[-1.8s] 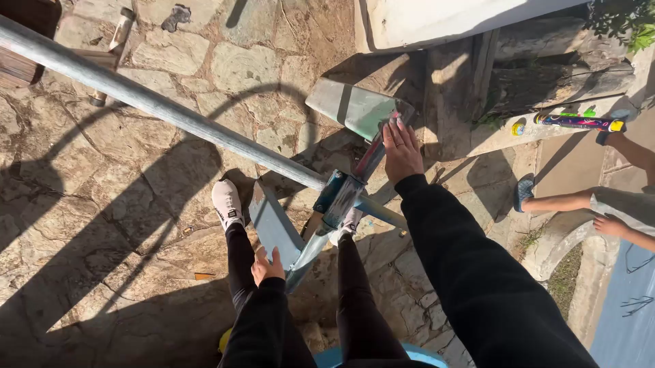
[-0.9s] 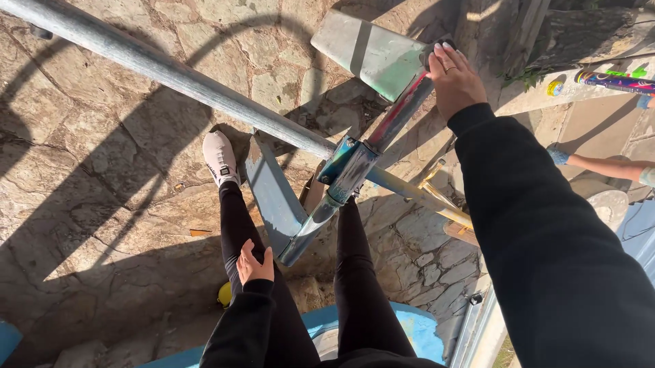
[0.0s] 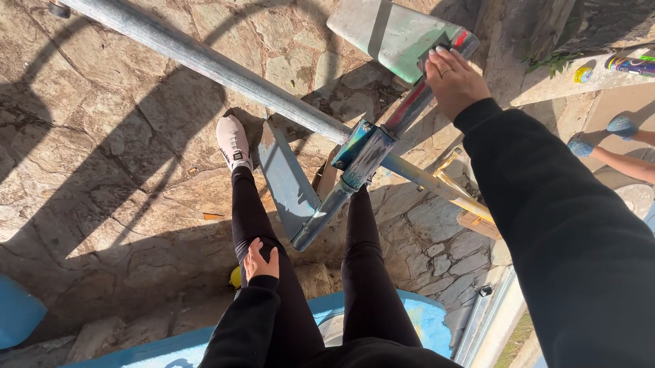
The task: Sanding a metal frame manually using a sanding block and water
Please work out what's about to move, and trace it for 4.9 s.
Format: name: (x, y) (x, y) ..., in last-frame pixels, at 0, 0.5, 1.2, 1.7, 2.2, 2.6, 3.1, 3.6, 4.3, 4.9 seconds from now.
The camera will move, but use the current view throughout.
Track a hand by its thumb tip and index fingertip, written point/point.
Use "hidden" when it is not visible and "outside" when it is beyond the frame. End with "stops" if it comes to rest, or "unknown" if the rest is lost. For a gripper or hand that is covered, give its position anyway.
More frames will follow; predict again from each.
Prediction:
dark sandpaper sanding pad: (435, 54) (448, 41) (398, 107) (407, 90) (411, 91) (395, 104) (414, 83) (395, 113) (417, 83) (422, 70)
left hand: (275, 247)/(259, 238) (276, 251)/(260, 240) (277, 251)/(263, 243) (277, 253)/(265, 243) (276, 253)/(271, 242) (276, 253)/(270, 242) (277, 252)/(271, 241) (280, 251)/(273, 242) (293, 207)/(291, 204) (307, 169)/(306, 176)
right hand: (437, 75)/(427, 63) (431, 61)/(436, 42) (396, 128)/(386, 114) (410, 115)/(399, 98) (406, 113)/(402, 97) (385, 122)/(384, 110) (417, 101)/(408, 93) (402, 134)/(389, 119) (421, 108)/(411, 88) (432, 99)/(415, 82)

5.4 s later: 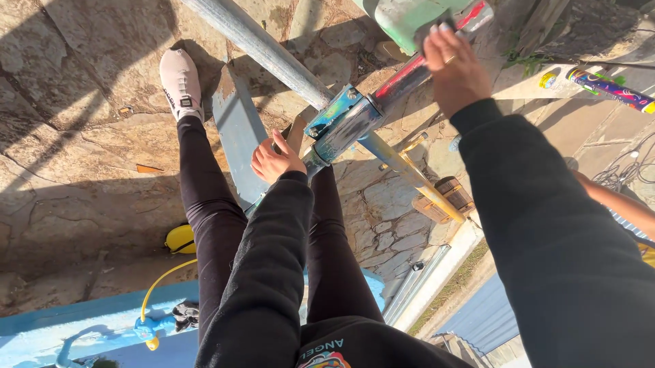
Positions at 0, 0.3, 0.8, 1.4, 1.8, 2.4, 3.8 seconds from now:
dark sandpaper sanding pad: (435, 30) (407, 55) (436, 28) hidden hidden (387, 82) (391, 74)
right hand: (439, 60)/(426, 40) (414, 82)/(397, 65) (436, 49)/(437, 25) unknown

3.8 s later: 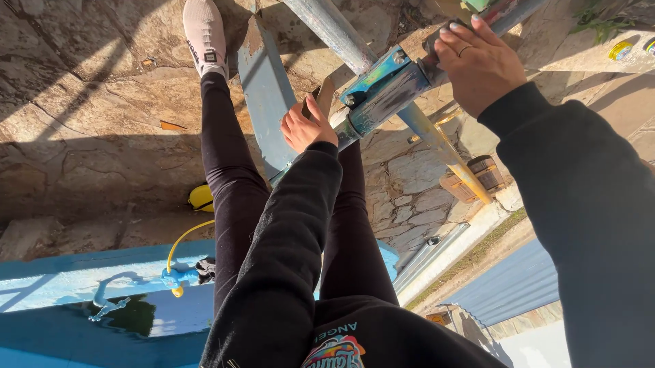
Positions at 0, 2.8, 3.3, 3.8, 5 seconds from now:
dark sandpaper sanding pad: (446, 37) (441, 52) hidden hidden (497, 40)
left hand: (310, 98)/(303, 102) (306, 98)/(299, 104) (304, 97)/(299, 104) (305, 96)/(294, 99) (405, 37)/(397, 8)
right hand: (448, 65)/(434, 44) (441, 73)/(444, 45) (470, 41)/(476, 12) unknown

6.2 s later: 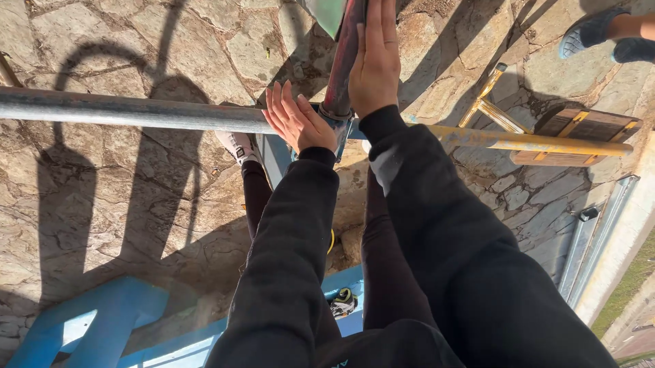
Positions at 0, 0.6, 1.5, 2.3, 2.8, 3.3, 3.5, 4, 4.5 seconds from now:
dark sandpaper sanding pad: hidden (366, 62) hidden (347, 13) (343, 32) (361, 36) (369, 38) (382, 25) (369, 51)
right hand: (358, 46)/(373, 10) (352, 83)/(371, 51) (379, 11)/outside (353, 47)/(350, 14) (359, 59)/(345, 34) (363, 27)/outside (356, 60)/(375, 24) (346, 58)/(390, 20) (321, 88)/(376, 41)

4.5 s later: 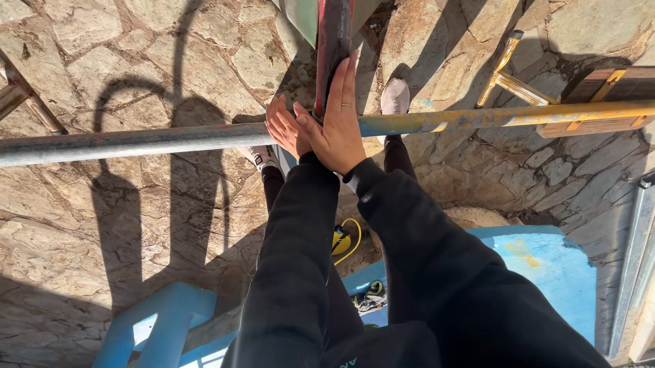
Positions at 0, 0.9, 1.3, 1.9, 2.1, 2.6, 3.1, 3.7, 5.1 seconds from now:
dark sandpaper sanding pad: (339, 63) hidden hidden (336, 26) (332, 62) (339, 37) (338, 26) (336, 13) (329, 105)
right hand: (298, 108)/(346, 51) (301, 52)/outside unknown

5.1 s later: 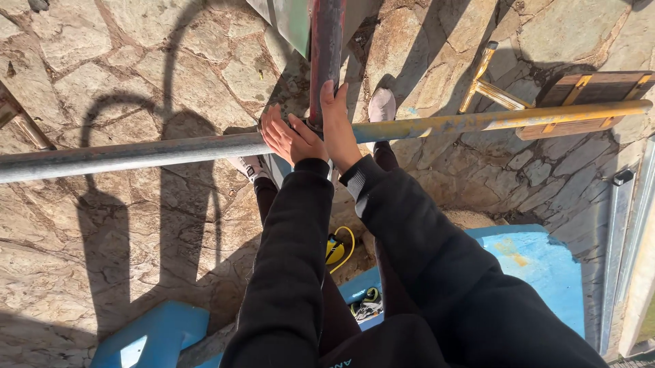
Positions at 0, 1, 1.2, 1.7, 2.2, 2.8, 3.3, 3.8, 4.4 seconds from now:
dark sandpaper sanding pad: (323, 114) (319, 116) (320, 120) (316, 102) (334, 65) (325, 57) (325, 22) (320, 53) (338, 58)
right hand: (325, 83)/(347, 75) (323, 82)/(338, 87) (323, 75)/(340, 84) (328, 83)/(329, 73) (321, 57)/(345, 60) (303, 47)/(346, 41) (293, 42)/(348, 11) (281, 90)/(326, 27) (325, 81)/(343, 46)

